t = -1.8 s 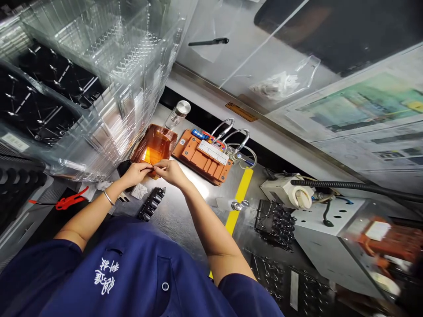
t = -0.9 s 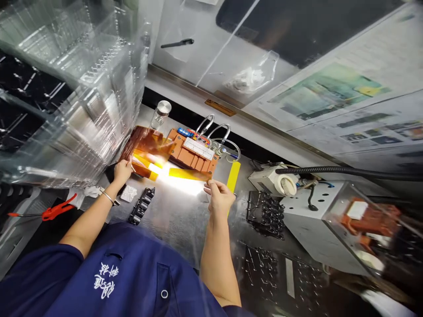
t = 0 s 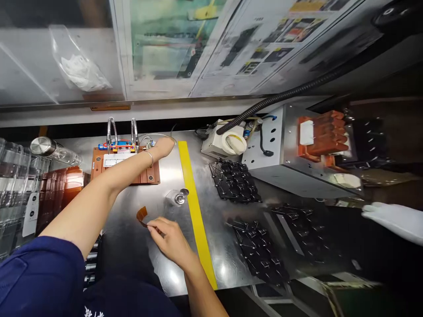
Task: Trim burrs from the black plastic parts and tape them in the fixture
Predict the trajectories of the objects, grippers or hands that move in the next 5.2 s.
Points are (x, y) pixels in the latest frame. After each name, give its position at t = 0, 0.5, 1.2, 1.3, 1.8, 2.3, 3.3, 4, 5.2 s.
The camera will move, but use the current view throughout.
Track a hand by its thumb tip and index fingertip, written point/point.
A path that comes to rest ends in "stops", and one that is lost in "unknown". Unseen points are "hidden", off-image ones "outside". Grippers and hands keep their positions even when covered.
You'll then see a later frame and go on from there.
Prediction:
amber tape strip: (142, 215) (134, 190) (125, 162) (125, 162) (125, 162) (122, 163) hidden hidden hidden
black plastic part with silver strip: (93, 260) (93, 260) (93, 260) (93, 260) (93, 260) (93, 260) (130, 166) (131, 165) (126, 166)
left hand: (170, 146)/(172, 146) (130, 174)/(132, 190) (109, 162)/(105, 164) (109, 162)/(104, 164) (108, 162)/(104, 164) (103, 163)/(101, 167) (117, 176)/(124, 171) (122, 176)/(126, 167) (121, 177)/(126, 167)
right hand: (150, 226)/(144, 229) (151, 185)/(151, 186) (142, 165)/(145, 168) (143, 165)/(145, 168) (143, 165)/(144, 168) (116, 199)/(119, 199) (132, 175)/(133, 183) (168, 150)/(167, 148) (108, 152)/(113, 147)

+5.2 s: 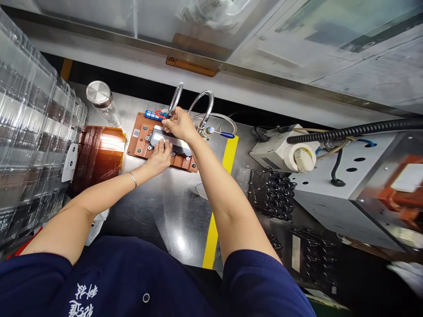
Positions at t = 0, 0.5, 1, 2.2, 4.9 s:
blue valve lever: (227, 135) (226, 130) (224, 127) (219, 133) (219, 133)
left hand: (166, 155)/(172, 145) (166, 155)/(171, 145) (165, 154)/(170, 144) (157, 136)/(151, 128) (168, 257)/(183, 258)
right hand: (160, 122)/(169, 117) (198, 121)/(195, 120) (228, 128)/(225, 128) (204, 142)/(208, 134) unknown

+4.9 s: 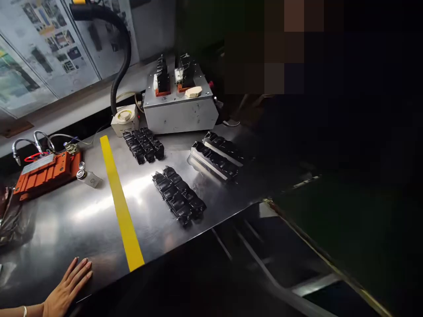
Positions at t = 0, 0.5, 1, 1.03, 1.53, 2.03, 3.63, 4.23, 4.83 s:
bunch of black plastic parts: (143, 145) (143, 145) (143, 145) (143, 145) (142, 148) (131, 186) (131, 202) stops
small pump bottle with metal flip lid: (89, 178) (89, 178) (89, 178) (89, 178) (89, 178) (89, 178) hidden (91, 198) (91, 198)
slim cream utility knife: hidden outside outside outside outside outside outside outside (93, 242)
left hand: (83, 286)/(95, 269) (82, 298)/(96, 269) (81, 306)/(87, 272) (81, 307)/(87, 272) (88, 296)/(93, 268) (86, 292)/(90, 267) outside outside outside

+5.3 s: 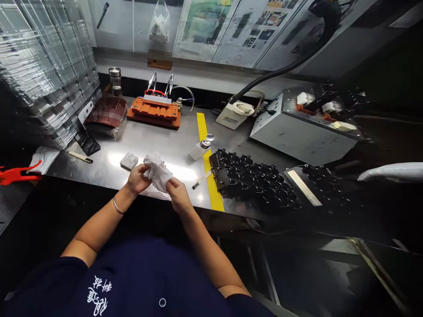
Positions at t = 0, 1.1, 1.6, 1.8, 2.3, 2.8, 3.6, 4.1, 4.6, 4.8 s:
folded white wiping cloth: (129, 161) (129, 161) (129, 161) (129, 161) (187, 170) (186, 171) (186, 171) (218, 140) (218, 139) (212, 141)
slim cream utility knife: (202, 180) (202, 180) (202, 180) (202, 174) (253, 174) (215, 203) (200, 165) (213, 143) (213, 142) (210, 145)
black plastic part with silver strip: (217, 172) (217, 172) (217, 172) (217, 172) (222, 172) (186, 184) (157, 207) stops
right hand: (168, 175)/(164, 173) (148, 217)/(144, 219) (182, 187)/(183, 192) (201, 183)/(204, 178) (238, 181)/(243, 176) (196, 199)/(202, 191) (193, 167)/(198, 171) (208, 148)/(214, 140) (210, 145)/(215, 139) (199, 153)/(204, 146)

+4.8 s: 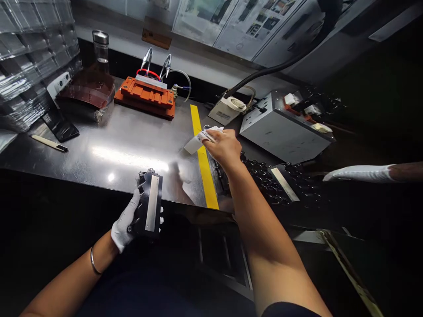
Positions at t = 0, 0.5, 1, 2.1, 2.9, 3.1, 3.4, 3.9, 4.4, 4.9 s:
folded white wiping cloth: (213, 132) (166, 172) (159, 175) (177, 165) (180, 169) stops
slim cream utility knife: (209, 137) (165, 178) (162, 183) (178, 171) (180, 191) (181, 187) (182, 186) (182, 197) (183, 199) (184, 194)
left hand: (137, 191)/(160, 205) (136, 190)/(158, 204) (136, 186)/(158, 196) (130, 187)/(154, 201) (146, 203)/(144, 194) stops
right hand: (197, 145)/(201, 138) (161, 183)/(160, 174) (153, 188)/(152, 177) (169, 171)/(175, 161) (160, 180)/(165, 188) (161, 180)/(166, 186) (161, 178)/(167, 184) (160, 194)/(170, 201) (160, 194)/(169, 201) (159, 193)/(169, 197)

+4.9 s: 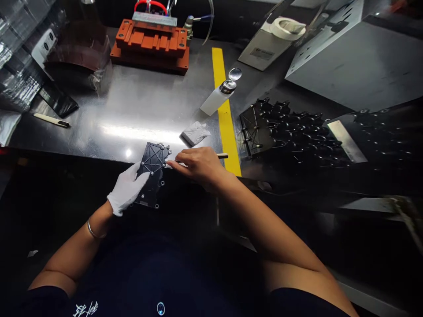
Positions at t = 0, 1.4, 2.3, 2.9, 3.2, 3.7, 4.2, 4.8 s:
slim cream utility knife: (197, 160) (190, 183) (195, 199) (164, 226) (173, 205) (163, 209) (152, 204) (162, 204)
black plastic part with silver strip: hidden (154, 175) (150, 191) (140, 213) (144, 222) (125, 192) (111, 196) (103, 188)
right hand: (168, 161)/(181, 166) (171, 168)/(177, 181) (174, 204)/(173, 193) (155, 226)/(153, 221) (168, 207)/(166, 204) (147, 210)/(150, 195) (150, 209)/(149, 210) (159, 207)/(156, 206)

